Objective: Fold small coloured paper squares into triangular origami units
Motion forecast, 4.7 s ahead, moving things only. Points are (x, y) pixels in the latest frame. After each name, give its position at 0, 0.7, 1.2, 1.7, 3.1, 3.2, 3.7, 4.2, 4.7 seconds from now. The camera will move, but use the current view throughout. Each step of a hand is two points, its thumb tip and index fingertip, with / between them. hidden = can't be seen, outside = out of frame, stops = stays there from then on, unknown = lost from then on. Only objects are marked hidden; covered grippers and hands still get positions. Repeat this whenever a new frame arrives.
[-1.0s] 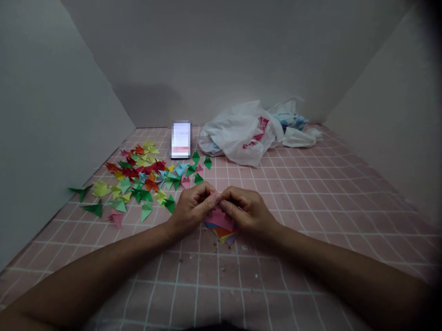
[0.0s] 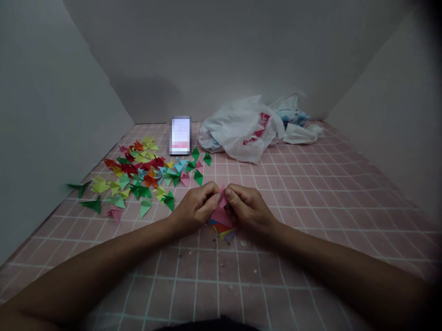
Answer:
folded pink origami paper: (222, 195) (220, 191) (214, 186) (217, 189) (217, 191) (217, 191) (218, 187) (219, 186) (223, 187)
left hand: (222, 197)/(216, 207) (219, 190)/(213, 204) (220, 187)/(214, 188) (220, 190)/(215, 192) (215, 193)/(216, 197) stops
right hand: (222, 190)/(230, 208) (218, 195)/(230, 210) (227, 187)/(227, 191) (220, 191)/(222, 195) (219, 198)/(221, 202) (220, 197)/(220, 202) (225, 192)/(226, 198) (221, 189)/(226, 192) (225, 186)/(231, 190)

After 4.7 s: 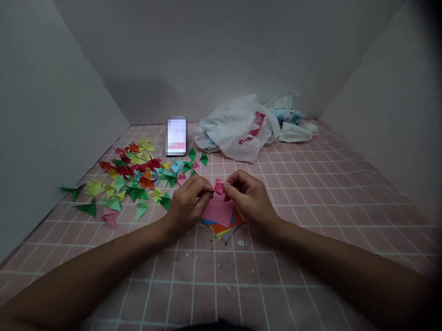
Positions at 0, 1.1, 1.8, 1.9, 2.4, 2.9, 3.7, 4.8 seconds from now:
folded pink origami paper: (219, 187) (216, 186) (218, 192) (218, 193) (217, 197) (217, 201) (219, 203) (217, 206)
left hand: (210, 191)/(214, 195) (213, 187)/(207, 186) (216, 188)/(211, 184) (217, 190)/(212, 185) (217, 192)/(212, 188) (219, 197)/(216, 189) (223, 198)/(215, 191) (221, 195)/(215, 193)
right hand: (221, 186)/(227, 190) (220, 187)/(221, 182) (217, 192)/(222, 191) (217, 192)/(222, 192) (215, 191)/(219, 196) (214, 193)/(219, 195) (217, 193)/(220, 197) (217, 193)/(221, 199)

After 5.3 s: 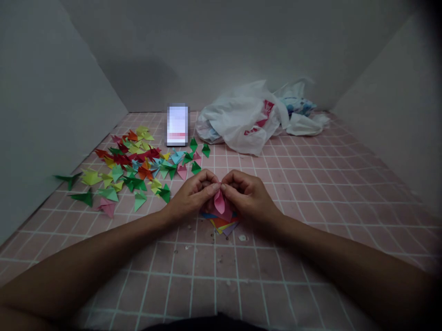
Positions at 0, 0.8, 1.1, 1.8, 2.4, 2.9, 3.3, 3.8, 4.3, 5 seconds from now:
folded pink origami paper: (220, 200) (218, 199) (218, 199) (218, 200) (217, 202) (218, 206) (217, 198) (207, 182) (211, 185) (215, 186)
left hand: (223, 185)/(217, 187) (221, 184)/(216, 187) (221, 185)/(217, 188) (221, 185)/(216, 188) (224, 192)/(217, 190) (223, 201)/(219, 196) (222, 190)/(217, 190) (209, 175)/(203, 177) (211, 179)/(207, 180) (216, 181)/(211, 179)
right hand: (219, 186)/(224, 193) (219, 184)/(223, 191) (218, 186)/(223, 192) (218, 186)/(222, 192) (221, 189)/(224, 197) (217, 190)/(223, 196) (222, 176)/(228, 188) (212, 192)/(218, 187) stops

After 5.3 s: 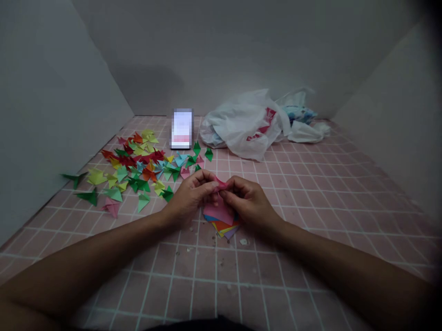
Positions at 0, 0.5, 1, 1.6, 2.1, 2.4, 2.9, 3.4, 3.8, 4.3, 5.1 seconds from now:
left hand: (223, 185)/(216, 182) (223, 190)/(217, 182) (227, 194)/(219, 182) (225, 191)/(217, 177) (224, 190)/(215, 182) (221, 190)/(218, 182) (219, 190)/(221, 185) (219, 191)/(222, 190) (214, 176)/(217, 172) (217, 179)/(218, 180) (216, 182)/(218, 182)

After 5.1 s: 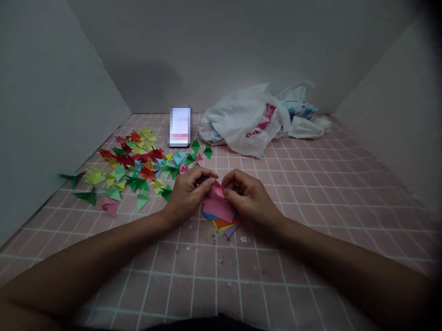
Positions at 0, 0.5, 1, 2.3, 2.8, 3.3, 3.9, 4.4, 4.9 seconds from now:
left hand: (215, 179)/(217, 179) (216, 179)/(217, 181) (219, 181)/(220, 183) (226, 186)/(222, 181) (222, 182)/(217, 183) (222, 182)/(216, 185) (221, 184)/(218, 191) stops
right hand: (223, 191)/(223, 189) (220, 189)/(224, 190) (218, 190)/(223, 190) (221, 186)/(227, 188) (218, 187)/(224, 191) (216, 188)/(223, 192) (216, 189)/(224, 196) (218, 187)/(229, 199) (220, 183)/(227, 197)

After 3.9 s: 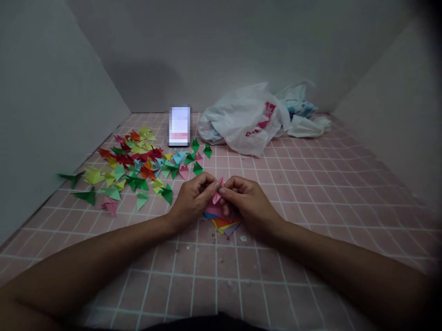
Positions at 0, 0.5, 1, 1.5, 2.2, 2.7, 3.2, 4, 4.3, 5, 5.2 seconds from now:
folded pink origami paper: (218, 192) (218, 193) (217, 191) (218, 193) (220, 200) (217, 182) (217, 180) (216, 184) (216, 180) (216, 183) (220, 185)
left hand: (221, 183)/(217, 190) (222, 182)/(217, 191) (222, 180)/(216, 191) (222, 183)/(216, 192) (226, 191)/(219, 198) (221, 187)/(218, 182) (220, 184)/(215, 175) (212, 180)/(212, 178) (215, 179)/(213, 173) (222, 180)/(213, 182) (223, 183)/(215, 184)
right hand: (215, 188)/(223, 195) (218, 186)/(228, 198) (219, 182)/(227, 196) (219, 184)/(226, 197) (222, 187)/(227, 193) (225, 182)/(229, 188) (221, 183)/(228, 193) (218, 190)/(227, 198) (220, 187)/(228, 196) (217, 186)/(225, 195) (224, 176)/(227, 181)

